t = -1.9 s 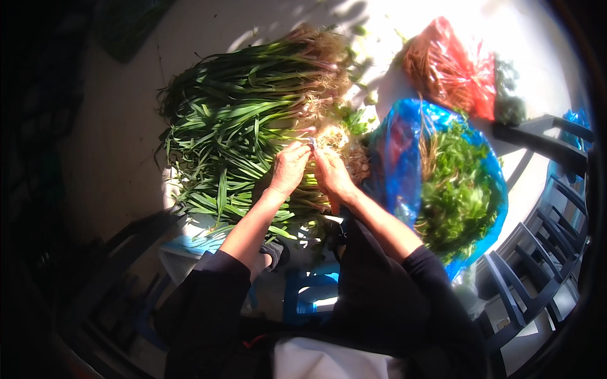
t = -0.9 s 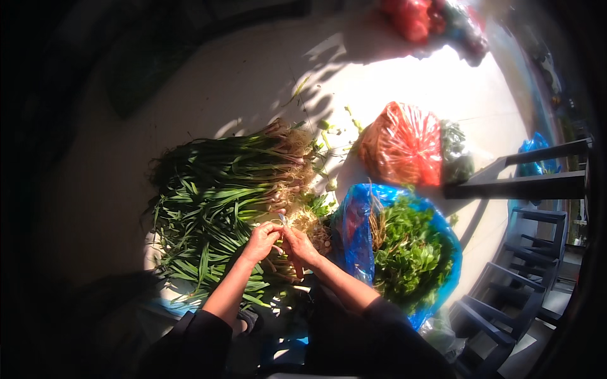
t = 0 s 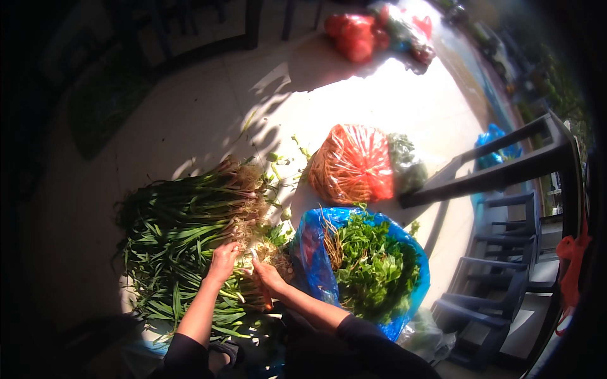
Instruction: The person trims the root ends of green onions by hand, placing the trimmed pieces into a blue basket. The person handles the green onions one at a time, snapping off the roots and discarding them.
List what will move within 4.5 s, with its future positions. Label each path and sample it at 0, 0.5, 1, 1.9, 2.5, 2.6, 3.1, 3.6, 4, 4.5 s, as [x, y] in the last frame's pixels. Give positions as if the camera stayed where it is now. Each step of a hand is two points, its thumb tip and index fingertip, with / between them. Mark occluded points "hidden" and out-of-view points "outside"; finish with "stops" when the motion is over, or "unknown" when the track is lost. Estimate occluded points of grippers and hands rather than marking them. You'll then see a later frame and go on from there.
small knife with orange handle: [263, 282] [253, 277] [259, 286] [248, 276] [256, 287] [259, 285] [260, 284] [271, 282] [261, 279] [263, 289]
green onion: [197, 248] [194, 263] [202, 269] hidden hidden hidden hidden hidden hidden hidden
green onion: hidden hidden hidden hidden hidden hidden hidden [195, 248] [198, 266] [207, 263]
left hand: [239, 253]/[239, 247] [238, 266]/[243, 262] [241, 265]/[242, 257] [231, 270]/[234, 263] [239, 277]/[241, 272] [237, 276]/[241, 271] [242, 272]/[244, 266] [236, 254]/[233, 247] [238, 268]/[242, 261] [250, 260]/[250, 253]
right hand: [253, 259]/[254, 273] [238, 265]/[247, 271] [241, 270]/[243, 281] [233, 264]/[237, 272] [240, 276]/[243, 276] [240, 275]/[242, 274] [245, 270]/[246, 273] [259, 256]/[265, 273] [242, 266]/[249, 274] [250, 268]/[258, 289]

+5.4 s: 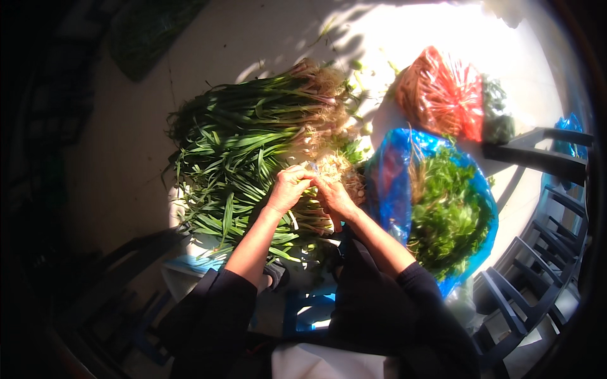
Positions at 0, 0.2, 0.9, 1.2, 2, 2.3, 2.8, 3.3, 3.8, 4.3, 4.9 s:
green onion: hidden hidden hidden hidden [259, 141] [261, 159] [262, 175] hidden hidden hidden hidden
green onion: hidden hidden hidden hidden hidden hidden hidden [262, 143] [263, 167] hidden hidden
green onion: hidden hidden hidden hidden hidden hidden hidden hidden hidden [264, 146] [264, 168]
left hand: [311, 182]/[314, 177] [311, 176]/[315, 170] [306, 173]/[307, 169] [310, 182]/[311, 178] [307, 150]/[307, 141] [312, 163]/[313, 154] [311, 178]/[316, 172] [307, 152]/[306, 143] [313, 171]/[314, 167] [305, 149]/[303, 144] [316, 175]/[322, 168]
right hand: [316, 178]/[313, 189] [324, 177]/[320, 197] [313, 173]/[311, 186] [314, 178]/[314, 196] [331, 173]/[330, 192] [322, 171]/[324, 184] [314, 174]/[311, 185] [329, 168]/[324, 194] [316, 170]/[320, 186] [324, 170]/[323, 192] [319, 173]/[316, 178]

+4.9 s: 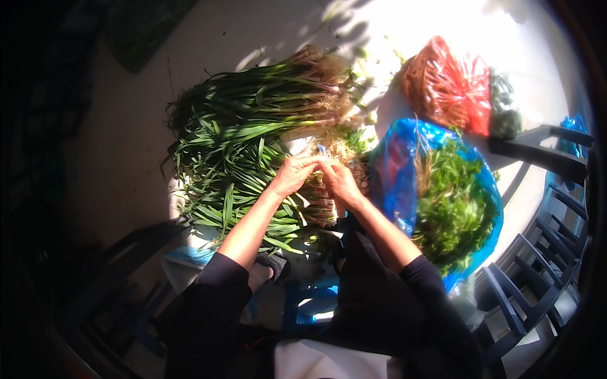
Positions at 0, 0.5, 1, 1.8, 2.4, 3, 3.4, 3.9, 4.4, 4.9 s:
small knife with orange handle: [333, 186] [338, 187] [334, 190] [335, 187] [342, 188] [331, 183] [337, 195] [343, 190] [346, 186] [352, 190]
green onion: hidden hidden [258, 132] [267, 159] hidden hidden hidden hidden hidden hidden
green onion: hidden hidden hidden hidden [265, 133] [264, 151] [273, 154] [275, 157] [279, 160] hidden
left hand: [317, 166]/[324, 158] [322, 167]/[327, 160] [295, 136]/[297, 131] [318, 164]/[322, 159] [313, 139]/[312, 133] [319, 158]/[321, 151] [322, 159]/[327, 152] [322, 166]/[329, 161] [325, 166]/[331, 163] [330, 136]/[334, 122]
right hand: [321, 163]/[317, 169] [326, 164]/[326, 174] [333, 157]/[330, 180] [326, 157]/[322, 175] [339, 156]/[337, 174] [323, 157]/[321, 170] [333, 160]/[331, 177] [330, 165]/[326, 170] [333, 162]/[331, 167] [359, 150]/[349, 176]

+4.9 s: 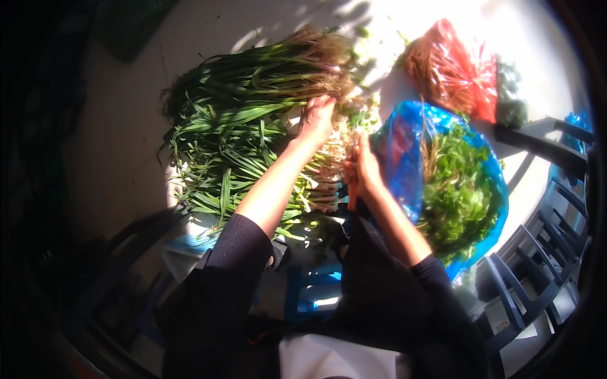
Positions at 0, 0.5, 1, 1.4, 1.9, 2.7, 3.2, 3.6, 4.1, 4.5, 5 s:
small knife with orange handle: [354, 174] [344, 174] [349, 175] [353, 178] [350, 175] [344, 179] [346, 173] [321, 169] [322, 175] [326, 182] [335, 181]
green onion: [270, 108] [263, 133] [277, 140] hidden hidden hidden hidden hidden hidden hidden hidden
green onion: hidden hidden hidden [280, 108] [273, 119] [268, 129] hidden hidden hidden hidden hidden
small bunch of green onions: hidden hidden hidden hidden hidden hidden [248, 126] [242, 134] [252, 140] stops
left hand: [330, 118]/[334, 104] [317, 140]/[320, 134] [335, 144]/[339, 141] [336, 122]/[341, 109] [330, 119]/[329, 114] [324, 140]/[322, 136] [300, 124]/[298, 119] [297, 137]/[300, 127] [308, 144]/[308, 138] [309, 142]/[309, 138] [305, 134]/[307, 125]
right hand: [361, 133]/[351, 159] [333, 142]/[332, 155] [344, 140]/[341, 164] [359, 139]/[346, 163] [352, 139]/[345, 157] [340, 141]/[340, 169] [339, 138]/[340, 157] [299, 146]/[311, 158] [314, 143]/[310, 158] [317, 144]/[319, 165] [329, 142]/[326, 163]

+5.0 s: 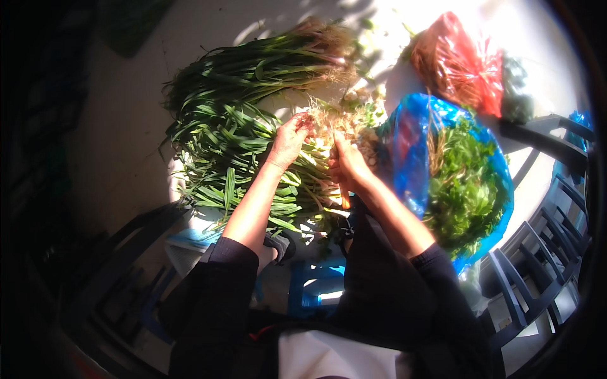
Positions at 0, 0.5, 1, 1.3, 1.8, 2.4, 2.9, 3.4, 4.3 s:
small knife with orange handle: [341, 173] [336, 161] [347, 166] [342, 166] [345, 152] [342, 165] [340, 157] [346, 164] [352, 166]
small bunch of green onions: [256, 130] [259, 144] hidden hidden hidden hidden hidden hidden hidden
green onion: hidden hidden [259, 91] [259, 101] [269, 121] hidden hidden hidden hidden
green onion: hidden hidden hidden hidden hidden [254, 96] [266, 120] [276, 124] hidden
left hand: [311, 126]/[313, 117] [312, 143]/[321, 141] [299, 85]/[287, 87] [308, 102]/[306, 97] [328, 129]/[336, 128] [294, 95]/[295, 91] [323, 130]/[324, 128] [335, 129]/[338, 124] [296, 101]/[295, 94]
right hand: [336, 134]/[332, 155] [316, 135]/[316, 141] [347, 120]/[335, 150] [337, 129]/[336, 147] [334, 125]/[335, 138] [338, 126]/[334, 150] [331, 124]/[332, 145] [346, 125]/[337, 140] [353, 121]/[340, 150]

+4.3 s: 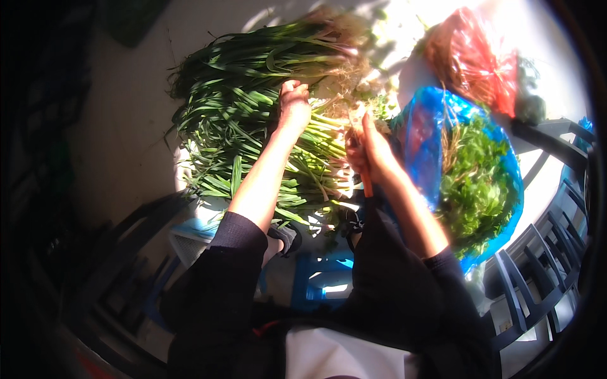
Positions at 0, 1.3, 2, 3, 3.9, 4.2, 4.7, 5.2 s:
small knife with orange handle: [363, 159] [353, 144] [377, 158] [361, 142] [363, 154] [367, 150] [365, 149] [360, 143]
green onion: [261, 93] [275, 112] [293, 115] hidden hidden hidden hidden hidden
green onion: hidden hidden hidden hidden hidden [280, 70] [269, 94] [278, 111]
left hand: [306, 91]/[305, 84] [336, 124]/[341, 118] [356, 115]/[362, 103] [345, 119]/[352, 111] [335, 101]/[331, 96] [331, 77]/[337, 69] [327, 97]/[332, 87] [343, 121]/[351, 115]
right hand: [365, 112]/[351, 142] [338, 118]/[332, 123] [375, 113]/[378, 143] [348, 115]/[343, 127] [360, 121]/[358, 138] [365, 116]/[363, 132] [360, 118]/[359, 132] [351, 118]/[345, 124]

